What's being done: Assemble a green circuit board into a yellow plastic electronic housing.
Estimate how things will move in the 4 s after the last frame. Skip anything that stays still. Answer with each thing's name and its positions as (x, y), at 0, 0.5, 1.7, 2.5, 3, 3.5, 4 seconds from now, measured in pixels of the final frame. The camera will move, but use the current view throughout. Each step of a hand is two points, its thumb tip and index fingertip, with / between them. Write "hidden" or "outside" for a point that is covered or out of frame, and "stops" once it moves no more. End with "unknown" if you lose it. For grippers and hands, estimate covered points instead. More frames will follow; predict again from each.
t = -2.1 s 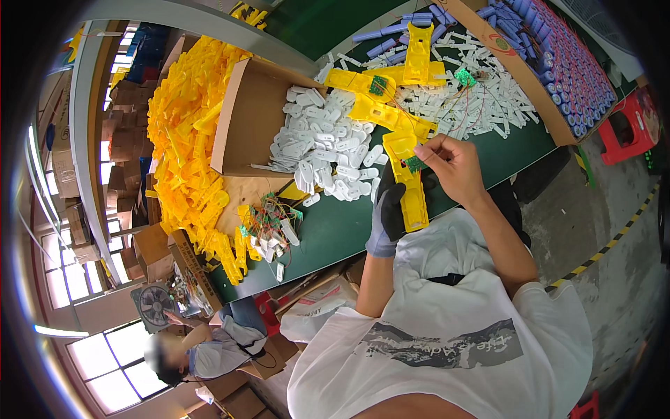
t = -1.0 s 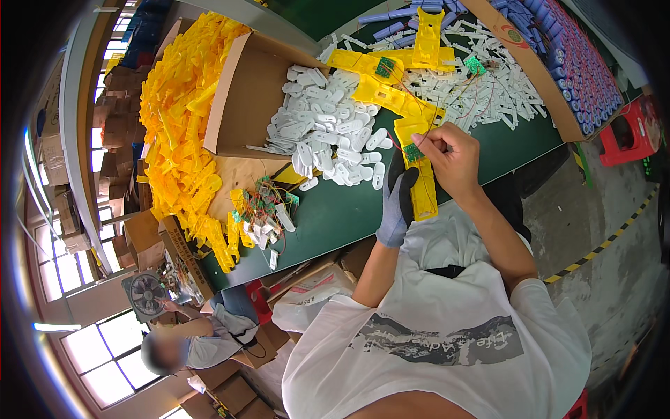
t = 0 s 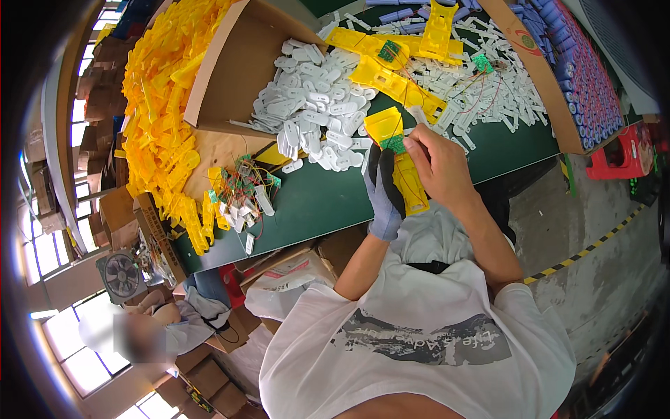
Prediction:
yellow plastic housing: (401, 162) (402, 162) (410, 163) (377, 163) (384, 173) (411, 180) (418, 184)
green circuit board with wires: (394, 145) (396, 145) (408, 147) (359, 152) (366, 168) hidden hidden
left hand: (384, 152)/(388, 136) (391, 150)/(394, 134) (402, 149)/(409, 135) (356, 156)/(367, 134) (343, 203)/(301, 179) (413, 197)/(415, 167) (401, 203)/(403, 187)
right hand: (406, 142)/(415, 146) (409, 142)/(418, 145) (424, 122)/(428, 120) (419, 195)/(422, 155) (429, 198)/(431, 167) (433, 197)/(435, 170) (451, 195)/(450, 170)

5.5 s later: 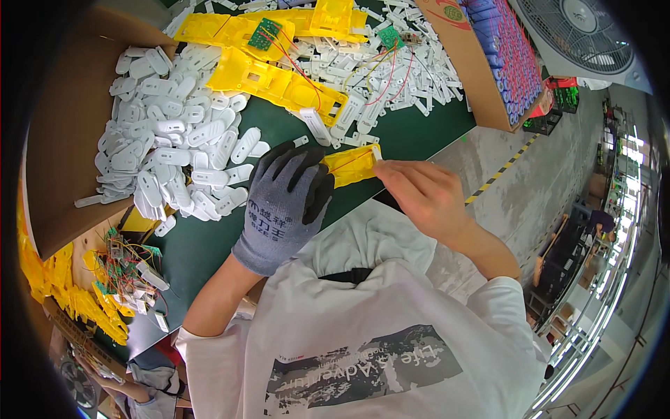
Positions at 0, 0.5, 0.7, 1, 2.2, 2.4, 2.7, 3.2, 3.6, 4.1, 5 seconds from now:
yellow plastic housing: (340, 168) (343, 168) (344, 169) (336, 174) (338, 174) (333, 179) (340, 181) (332, 177) (326, 181) (325, 162) (201, 172)
green circuit board with wires: hidden hidden hidden hidden hidden hidden hidden hidden (310, 186) (319, 149) (177, 147)
purple cylindrical battery: hidden hidden hidden hidden outside (394, 45) (354, 168) (349, 180) (356, 176) (360, 157) (211, 209)
left hand: (320, 186)/(324, 167) (327, 188)/(322, 167) (323, 191)/(321, 170) (315, 194)/(316, 178) (318, 193)/(316, 183) (312, 195)/(312, 185) (321, 186)/(319, 176) (317, 197)/(318, 186) (319, 199)/(315, 158) (242, 209)/(190, 161) (181, 161)/(166, 123)
right hand: (391, 183)/(386, 171) (392, 188)/(382, 170) (393, 193)/(382, 174) (382, 196)/(380, 174) (389, 3)/outside (400, 67)/(398, 43) (367, 176)/(358, 158) (357, 186)/(350, 176) (361, 192)/(349, 182) (356, 181)/(366, 155) (283, 216)/(285, 194)

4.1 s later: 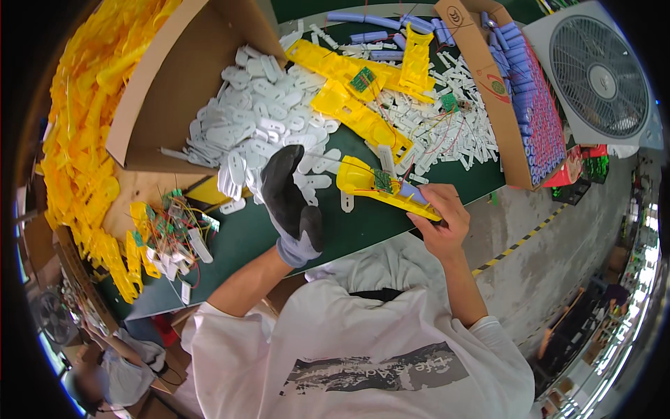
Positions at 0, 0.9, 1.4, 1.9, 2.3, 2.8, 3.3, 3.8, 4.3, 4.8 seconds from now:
yellow plastic housing: (385, 193) (293, 170) (321, 181) (330, 187) (341, 202) stops
green circuit board with wires: (383, 181) (280, 143) (311, 156) (325, 165) (333, 178) (334, 182) (332, 178) stops
purple cylindrical battery: (414, 194) (292, 202) (313, 208) (325, 214) (337, 229) stops
white oval plastic piece: (347, 201) (347, 201) (354, 189) (352, 212) (366, 192) (359, 182) (349, 181) stops
left hand: (321, 208)/(289, 157) (281, 155)/(273, 121) (312, 164)/(312, 142) (325, 172)/(327, 154) (337, 185)/(336, 163) (335, 188)/(335, 170) (334, 184)/(332, 168) (338, 186)/(337, 169) stops
right hand: (406, 214)/(419, 193) (345, 226)/(353, 208) (351, 203)/(355, 185) (350, 222)/(353, 215) (352, 197)/(353, 201) (348, 200)/(356, 184) (346, 199)/(349, 164) (350, 197)/(356, 168) (342, 192)/(349, 177) (355, 187)/(355, 171)

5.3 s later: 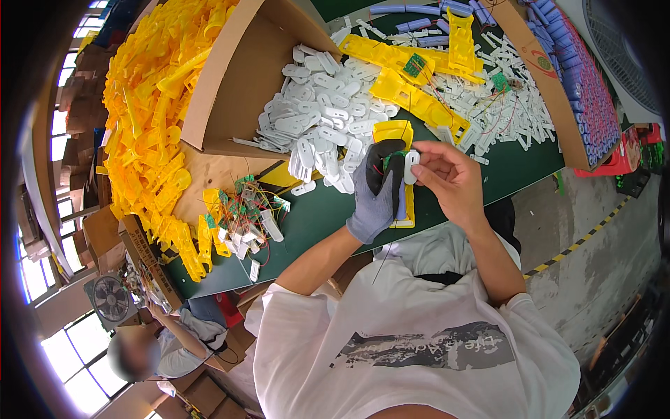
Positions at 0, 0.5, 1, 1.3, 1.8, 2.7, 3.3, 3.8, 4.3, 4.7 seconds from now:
yellow plastic housing: (407, 189) (406, 186) (409, 181) (404, 181) (412, 185) (411, 183) (412, 186) (408, 183) (444, 180) (444, 166)
green circuit board with wires: (396, 158) (394, 158) (406, 156) (406, 155) (405, 155) (411, 156) (408, 155) (401, 151) (432, 145) (431, 139)
purple cylindrical battery: (402, 205) (402, 205) hidden hidden hidden hidden (410, 206) (410, 203) (458, 199) (453, 183)
white oval plastic piece: (411, 167) (409, 163) (414, 158) (413, 158) (414, 159) (416, 157) (414, 154) (415, 152) (449, 142) (442, 139)
left hand: (397, 162)/(397, 146) (396, 163)/(397, 148) (399, 162)/(400, 146) (398, 160)/(397, 146) (404, 166)/(400, 148) (404, 166)/(402, 150) (405, 162)/(402, 148) (400, 149)/(388, 125) (417, 168)/(427, 123) (404, 135)/(433, 124)
right hand: (416, 169)/(414, 150) (413, 176)/(414, 151) (416, 175)/(413, 148) (413, 176)/(411, 145) (416, 176)/(415, 146) (418, 170)/(414, 146) (417, 168)/(415, 145) (414, 173)/(415, 142) (458, 172)/(444, 159) (455, 169)/(447, 170)

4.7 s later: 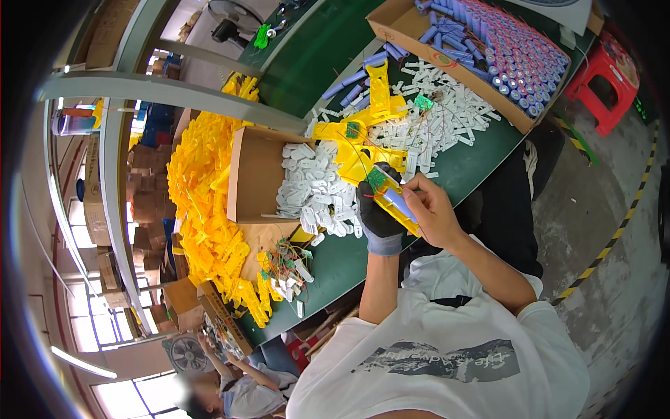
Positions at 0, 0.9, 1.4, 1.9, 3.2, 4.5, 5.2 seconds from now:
yellow plastic housing: (385, 195) (344, 88) (318, 44) (317, 41) (327, 24) stops
green circuit board with wires: (376, 179) (330, 76) hidden hidden hidden hidden hidden
purple cylindrical battery: (399, 204) (352, 93) (322, 46) (318, 42) (328, 23) stops
yellow plastic housing: (375, 155) (375, 155) (375, 155) (375, 155) (364, 153) (367, 185) (366, 175)
green circuit board with wires: (353, 130) (353, 130) (353, 130) (353, 130) (353, 130) (411, 167) (433, 158)
left hand: (355, 184)/(375, 168) (340, 82)/(343, 80) (315, 38)/(316, 41) (319, 43)/(303, 49) (405, 233)/(392, 211) (365, 181)/(371, 178) (356, 179)/(371, 165)
right hand: (403, 193)/(402, 196) (424, 149)/(422, 135) (429, 172)/(429, 167) (430, 171)/(431, 167) (384, 165)/(388, 143) (403, 210)/(403, 206) (406, 188)/(389, 166)

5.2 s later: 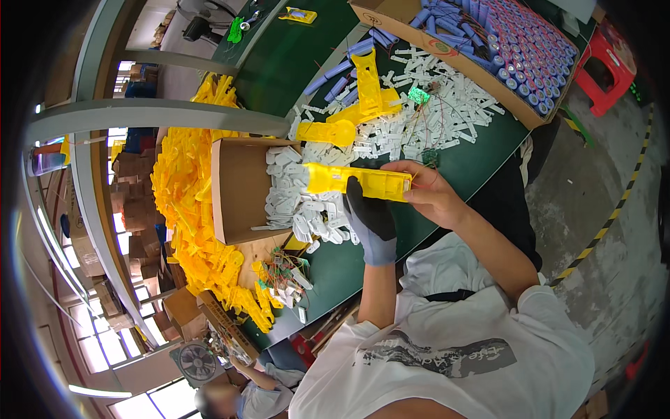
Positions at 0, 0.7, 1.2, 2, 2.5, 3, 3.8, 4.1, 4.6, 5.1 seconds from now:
yellow plastic housing: (357, 181) (376, 159) (299, 133) (296, 126) (292, 122) (414, 170) (413, 174) stops
green circuit board with wires: (430, 158) (463, 183) (380, 165) (401, 190) (429, 137) (412, 155) (408, 163) stops
left hand: (347, 185)/(361, 168) (350, 150)/(371, 136) (280, 136)/(289, 109) (296, 128)/(296, 104) (313, 127)/(275, 109) (403, 166)/(409, 151) (397, 171)/(400, 151) (394, 169)/(399, 151) (394, 170)/(402, 153) (397, 172)/(406, 156)
right hand: (402, 192)/(382, 168) (404, 199)/(391, 151) (416, 192)/(398, 149) (413, 199)/(399, 172) (442, 146)/(442, 131) (423, 162)/(424, 151) stops

